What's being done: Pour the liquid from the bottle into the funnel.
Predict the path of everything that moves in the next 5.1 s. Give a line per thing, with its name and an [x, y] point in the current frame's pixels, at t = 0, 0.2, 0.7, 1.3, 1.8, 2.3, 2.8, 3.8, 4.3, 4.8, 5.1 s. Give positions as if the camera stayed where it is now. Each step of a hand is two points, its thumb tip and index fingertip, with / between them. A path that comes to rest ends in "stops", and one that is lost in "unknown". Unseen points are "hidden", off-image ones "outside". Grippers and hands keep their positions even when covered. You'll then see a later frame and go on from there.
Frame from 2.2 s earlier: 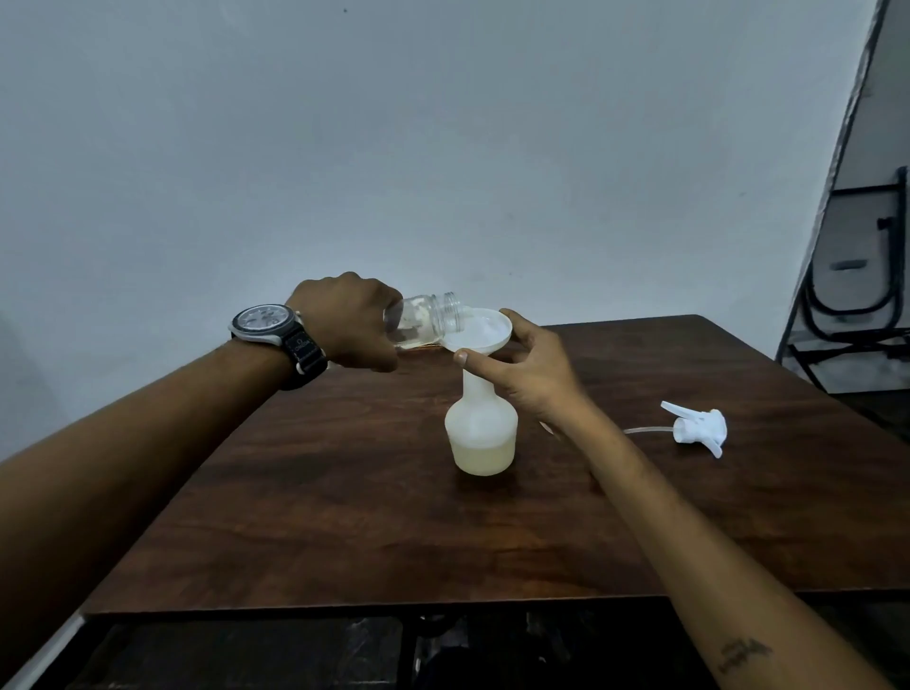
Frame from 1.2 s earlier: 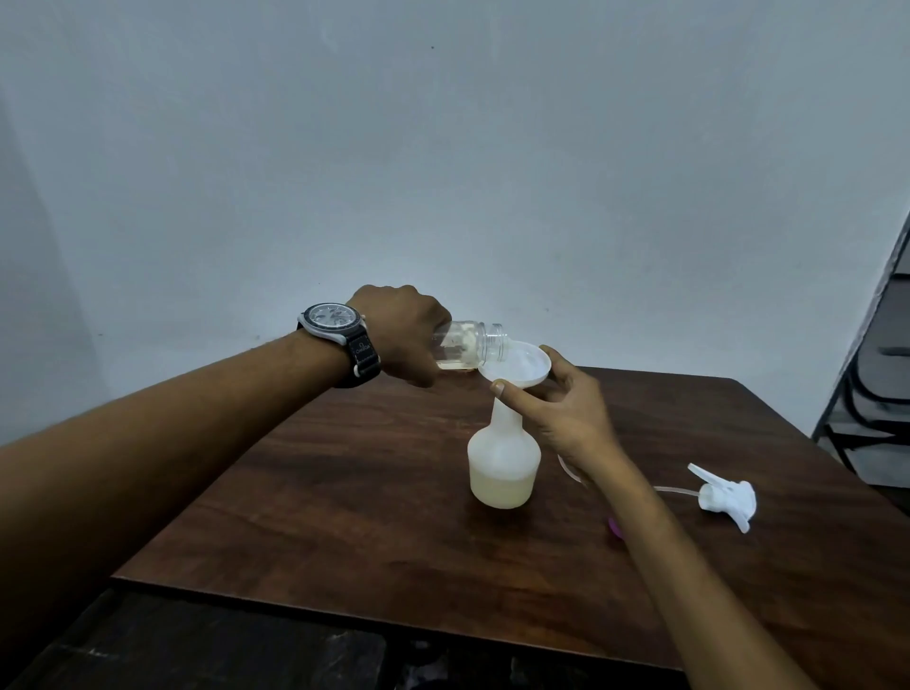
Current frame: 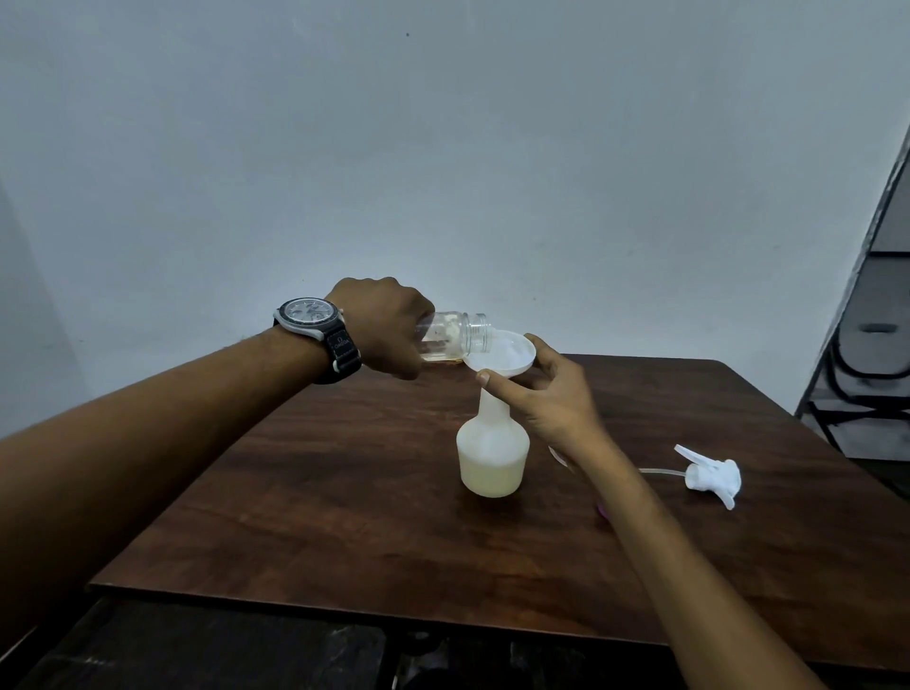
left hand: [406, 356]/[410, 335] [407, 358]/[410, 336] [409, 358]/[410, 335] [408, 358]/[410, 335] [407, 356]/[411, 333] [408, 356]/[410, 334] [406, 356]/[410, 334] [408, 353]/[411, 333] [408, 348]/[413, 330] [408, 347]/[414, 329] [410, 337]/[417, 322]

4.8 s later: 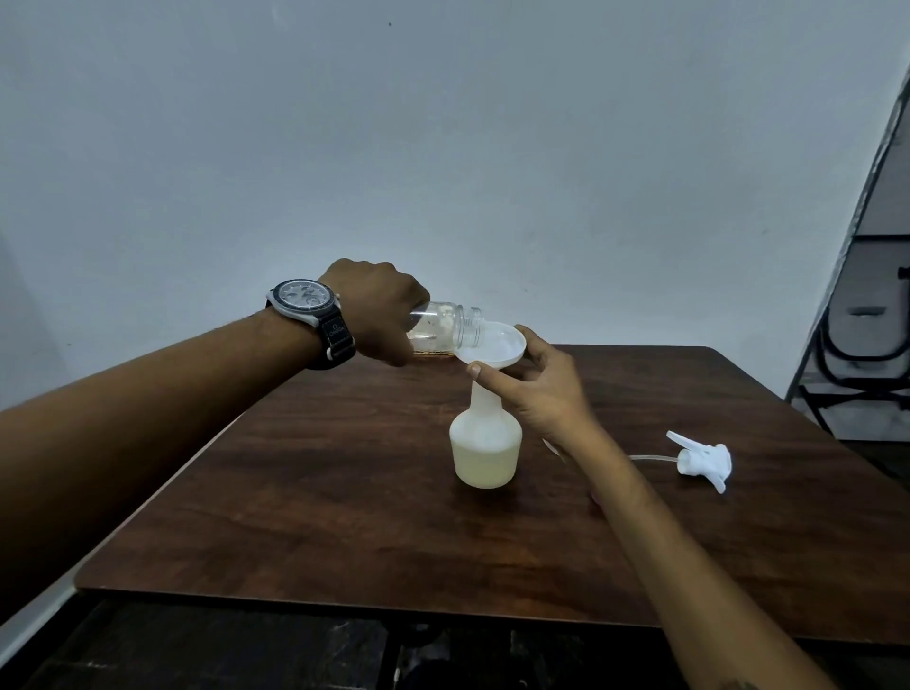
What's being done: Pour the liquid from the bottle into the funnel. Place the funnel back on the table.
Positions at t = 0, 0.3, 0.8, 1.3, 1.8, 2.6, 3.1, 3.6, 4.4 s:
clear plastic bottle: [431, 326] [433, 323] [388, 294] [406, 272] [437, 254] [435, 260] [430, 261] [450, 318] [419, 399]
left hand: [397, 340]/[403, 322] [399, 330]/[406, 315] [397, 310]/[409, 299] [422, 274]/[442, 291] [457, 264]/[452, 294] [458, 275]/[459, 302] [450, 275]/[462, 305] [439, 343]/[444, 302] [477, 389]/[429, 385]
right hand: [467, 368]/[484, 335] [469, 370]/[483, 343] [470, 368]/[486, 343] [468, 364]/[487, 339] [465, 365]/[491, 328] [466, 369]/[493, 337] [469, 369]/[488, 341] [467, 366]/[486, 330] [466, 376]/[507, 347]

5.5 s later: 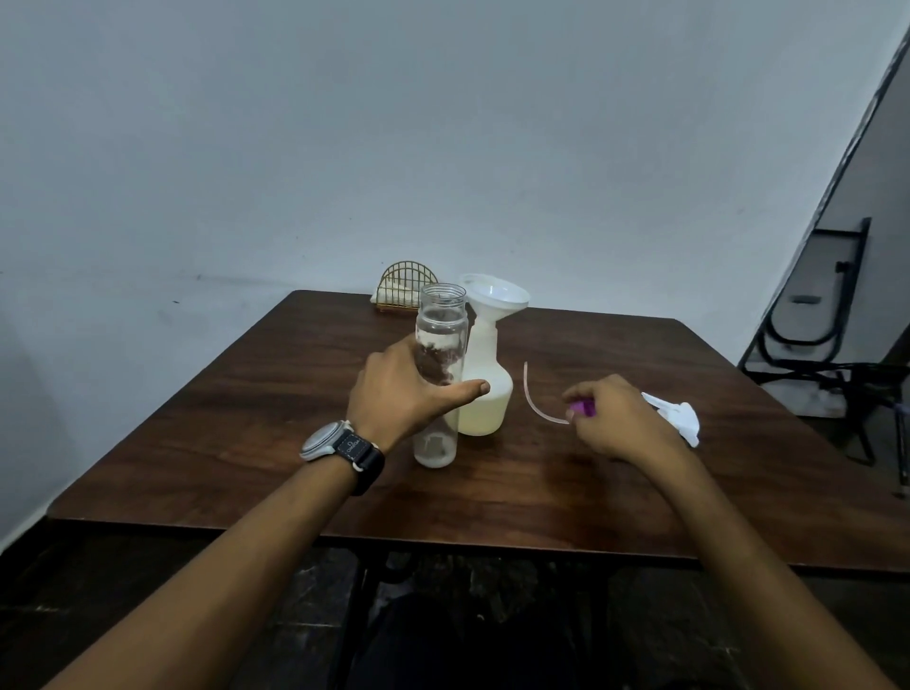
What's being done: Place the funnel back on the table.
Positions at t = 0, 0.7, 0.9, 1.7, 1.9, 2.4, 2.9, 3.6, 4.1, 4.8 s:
clear plastic bottle: [439, 376] [466, 397] [463, 397] [462, 398] [463, 397] [464, 397] [461, 400] [467, 408] [464, 407] [537, 392]
purple bottle cap: [582, 408] [474, 282] [470, 307] [471, 310] [472, 309] [473, 312] [472, 314] [478, 320] [474, 320] [564, 310]
left hand: [488, 381]/[445, 359] [500, 412]/[481, 384] [499, 409]/[483, 382] [499, 410]/[484, 378] [498, 410]/[483, 380] [499, 410]/[483, 380] [500, 409]/[482, 381] [494, 425]/[491, 395] [494, 422]/[486, 394] [475, 448]/[453, 401]
right hand: [570, 409]/[561, 392] [455, 302]/[490, 275] [453, 332]/[487, 301] [487, 276]/[479, 271] [484, 302]/[471, 274] [528, 237]/[493, 273] [513, 251]/[490, 264] [460, 328]/[448, 292] [457, 331]/[443, 296] [533, 362]/[531, 283]

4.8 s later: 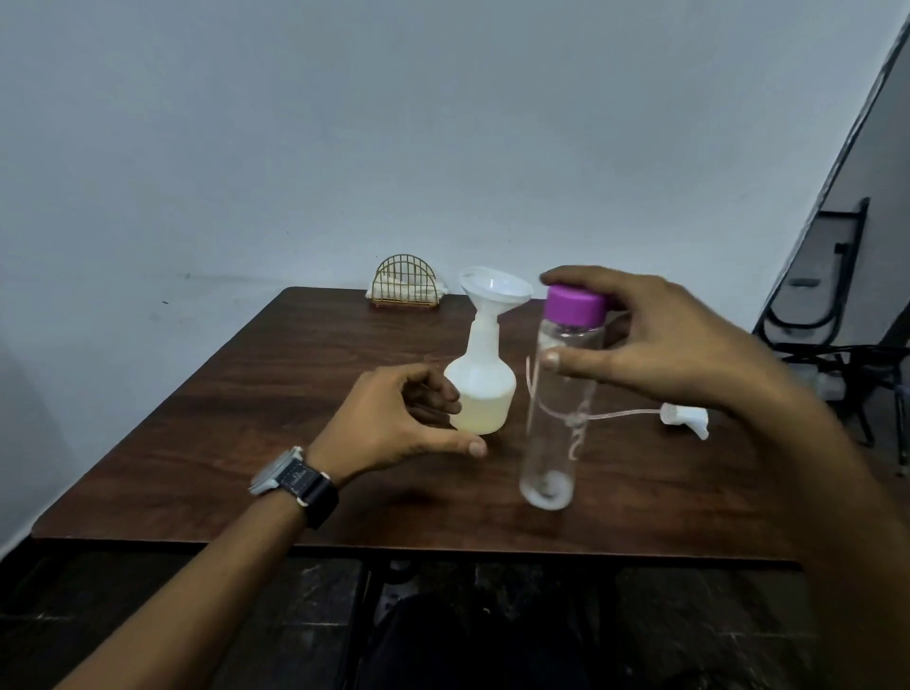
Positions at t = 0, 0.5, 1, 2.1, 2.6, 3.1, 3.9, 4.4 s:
clear plastic bottle: [560, 407] [590, 279] [550, 241] [529, 247] [545, 248] [559, 246] stops
purple bottle cap: [574, 304] [633, 230] [570, 211] [546, 214] [569, 214] stops
white plastic funnel: [495, 292] [495, 292] [495, 292] [495, 292] [495, 292] [495, 292] [489, 288] [495, 260]
left hand: [480, 451]/[455, 401] [487, 421]/[438, 334] [477, 440]/[451, 335] [465, 433]/[465, 347] [463, 434]/[465, 347] [463, 435]/[462, 350] [497, 430]/[458, 347] [491, 421]/[456, 352]
right hand: [541, 360]/[536, 276] [597, 265]/[621, 204] [548, 241]/[569, 197] [535, 251]/[561, 212] [556, 252]/[590, 204] [551, 252]/[608, 205] [470, 279]/[502, 231] [476, 261]/[508, 202]

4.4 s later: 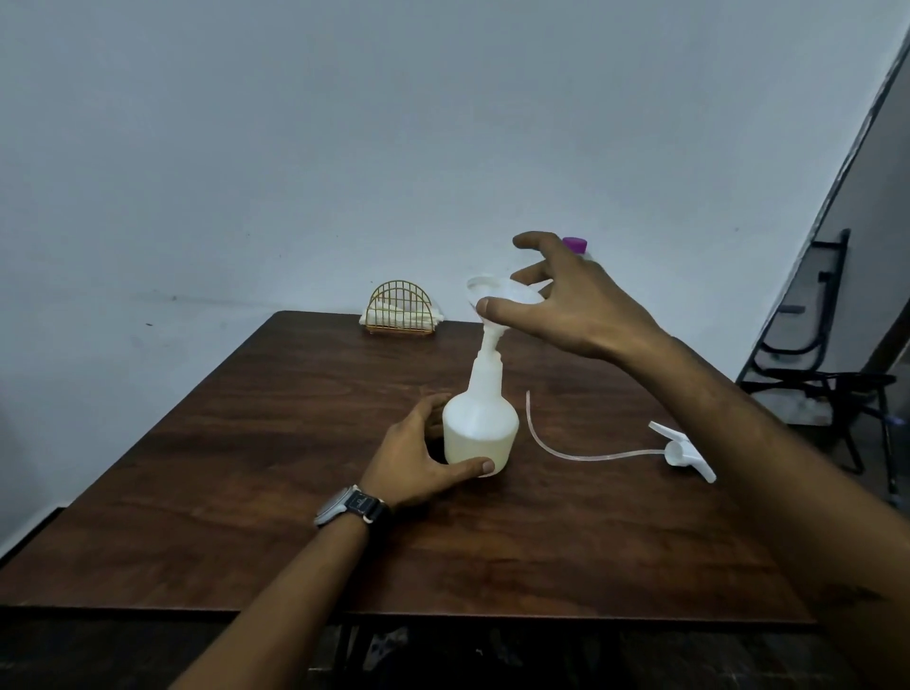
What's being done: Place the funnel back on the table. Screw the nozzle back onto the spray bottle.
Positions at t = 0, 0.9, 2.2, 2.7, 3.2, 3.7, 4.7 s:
white plastic funnel: [500, 299] [516, 310] [526, 313] [531, 334] [593, 331] [606, 324] [590, 335]
left hand: [493, 465]/[455, 388] [491, 465]/[454, 390] [493, 469]/[456, 395] [490, 466]/[448, 389] [489, 464]/[447, 385] [493, 453]/[456, 375] [494, 445]/[458, 373]
right hand: [482, 301]/[513, 239] [501, 311]/[536, 250] [518, 318]/[552, 253] [519, 355]/[514, 287] [582, 342]/[613, 329] [585, 333]/[623, 326] [589, 341]/[615, 328]

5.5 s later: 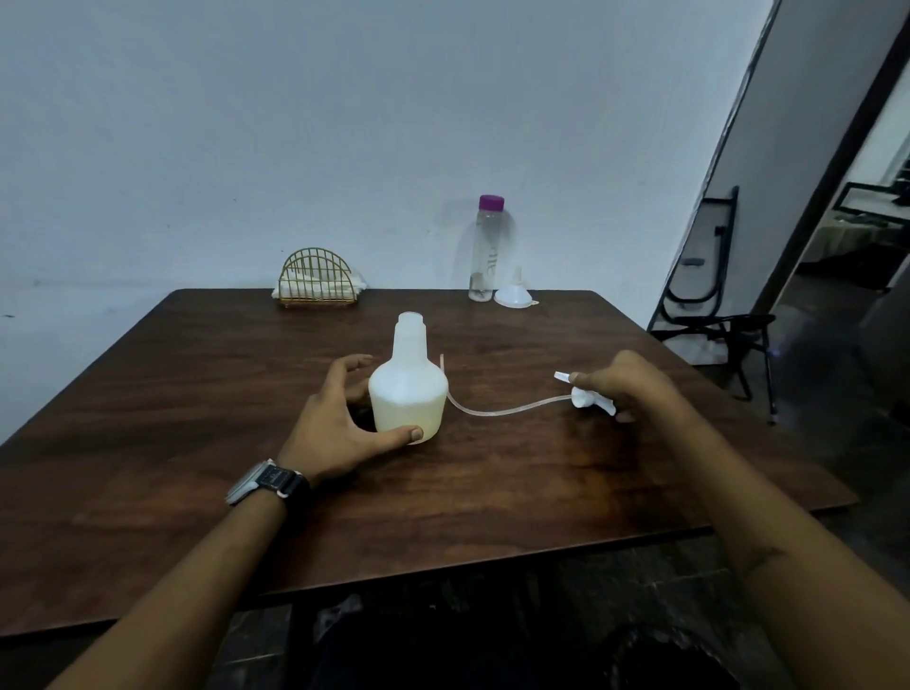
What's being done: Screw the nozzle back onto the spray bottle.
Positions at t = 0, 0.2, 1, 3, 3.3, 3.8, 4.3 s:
white spray nozzle with tube: [591, 394] [591, 398] [617, 222] [448, 191] [403, 202] [396, 223] [392, 288]
right hand: [575, 385]/[588, 407] [568, 392]/[589, 403] [607, 203]/[607, 189] [481, 200]/[416, 163] [433, 218]/[360, 184] [403, 238]/[389, 214] [415, 325]/[381, 283]

